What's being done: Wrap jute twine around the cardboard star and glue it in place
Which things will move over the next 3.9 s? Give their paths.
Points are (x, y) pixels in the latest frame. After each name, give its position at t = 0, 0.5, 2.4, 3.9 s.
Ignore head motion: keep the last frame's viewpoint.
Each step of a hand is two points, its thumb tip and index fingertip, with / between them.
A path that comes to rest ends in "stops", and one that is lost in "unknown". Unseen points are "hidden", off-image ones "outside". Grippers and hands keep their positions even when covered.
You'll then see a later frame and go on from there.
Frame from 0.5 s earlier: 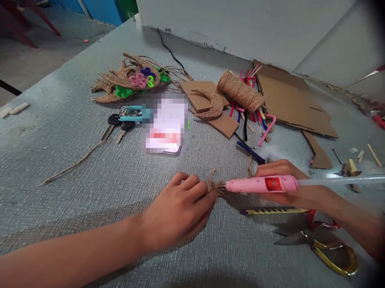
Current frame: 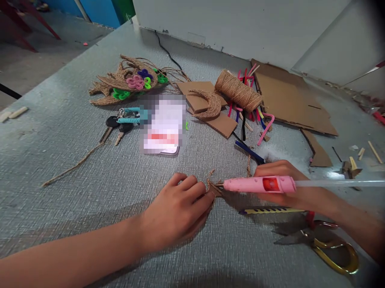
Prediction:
pink hot glue gun: (263, 185) (265, 185) (287, 143) (294, 143)
short strand of jute twine: (248, 166) (248, 166) (248, 166) (220, 183)
right hand: (255, 190)/(270, 192) (256, 191)/(272, 192) (287, 153)/(298, 150) (222, 179)/(223, 179)

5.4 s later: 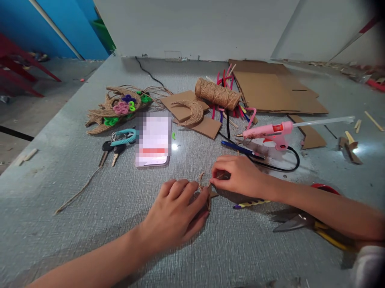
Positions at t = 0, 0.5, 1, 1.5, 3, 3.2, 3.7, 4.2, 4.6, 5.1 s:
small cardboard star: (209, 194) (207, 194) (203, 195) (204, 198) (204, 201) (204, 204) (200, 191) (208, 186) (212, 182) (211, 186)
short strand of jute twine: (211, 183) (210, 184) (208, 189) (216, 196) (217, 205) (227, 200) (216, 176) (222, 173) (225, 171) (226, 172)
left hand: (205, 208)/(208, 191) (203, 209)/(204, 190) (203, 206)/(197, 183) (195, 198)/(197, 196) (195, 201)/(198, 204) (195, 205)/(199, 207) (199, 194)/(189, 195) (180, 174)/(196, 172) (163, 154)/(194, 165) (156, 154)/(188, 161)
right hand: (211, 180)/(217, 179) (210, 181)/(215, 178) (210, 198)/(207, 187) (210, 197)/(202, 187) (214, 184)/(214, 183) (218, 157)/(220, 154) (213, 175)/(211, 162) (216, 184)/(211, 163) (219, 178)/(212, 155) (220, 184)/(209, 161)

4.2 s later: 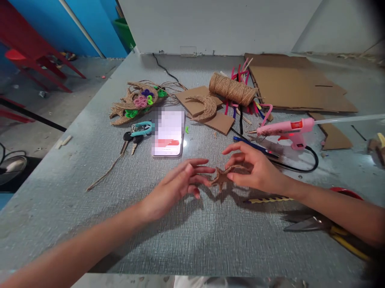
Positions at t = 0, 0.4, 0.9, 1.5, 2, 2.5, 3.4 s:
small cardboard star: (220, 178) (224, 175) (223, 179) (221, 186) (216, 197) (216, 196) (214, 193)
short strand of jute twine: (234, 167) (238, 165) (239, 167) (237, 175) (232, 195) (228, 195) (228, 192)
left hand: (195, 164)/(209, 165) (179, 145)/(207, 158) (172, 145)/(201, 154) (198, 195)/(202, 168) (216, 205)/(213, 190) (208, 196)/(212, 195) (207, 191)/(210, 192)
right hand: (228, 178)/(224, 157) (231, 172)/(225, 149) (232, 178)/(222, 155) (232, 184)/(220, 162) (226, 195)/(218, 192) (221, 200)/(220, 194) (222, 196)/(222, 194)

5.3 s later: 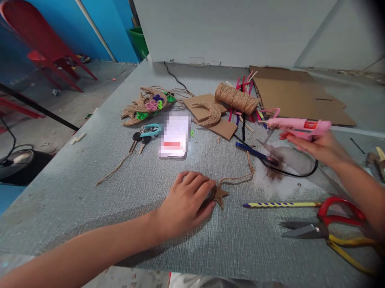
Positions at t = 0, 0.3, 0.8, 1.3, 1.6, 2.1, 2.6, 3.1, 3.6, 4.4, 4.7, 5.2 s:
pink hot glue gun: hidden (300, 158) (283, 179) (266, 200) (266, 200) (267, 198) (266, 195) (307, 142) (304, 142) (298, 140) stops
left hand: (214, 201)/(217, 186) (213, 201)/(218, 195) (213, 201)/(221, 197) (213, 201)/(220, 197) (212, 201)/(220, 197) (213, 200)/(220, 197) (213, 201)/(220, 197) (212, 202)/(222, 198) (176, 125)/(180, 123) (171, 124)/(179, 123) (158, 125)/(166, 131) (167, 123)/(173, 121)

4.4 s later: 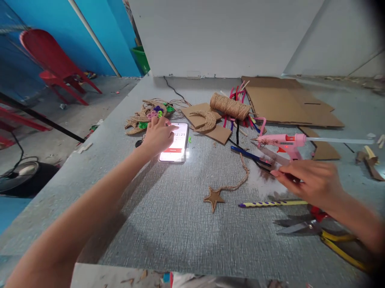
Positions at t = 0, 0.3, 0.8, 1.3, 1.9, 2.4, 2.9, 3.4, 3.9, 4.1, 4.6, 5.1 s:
short strand of jute twine: (244, 181) (244, 181) (244, 181) (244, 181) (239, 185) (224, 186) (216, 181) (213, 185) (213, 183) (213, 185) (214, 189) (218, 191)
left hand: (170, 132)/(177, 130) (157, 133)/(165, 138) (166, 131)/(172, 129) (163, 125)/(166, 119) (192, 163)/(194, 163) (213, 205)/(213, 190) (208, 195)/(213, 195) (210, 191)/(209, 193) (209, 189)/(209, 190) (210, 189)/(209, 191) (212, 192)/(209, 196) (215, 192)/(210, 194)
right hand: (278, 174)/(280, 178) (277, 175)/(279, 179) (274, 176)/(277, 182) (271, 173)/(269, 177) (245, 187)/(242, 181) (228, 185)/(227, 184) (218, 179)/(218, 179) (216, 182)/(218, 184) (217, 183)/(215, 183) (217, 182)/(216, 182) (214, 182)/(216, 183) (223, 194)/(221, 190)

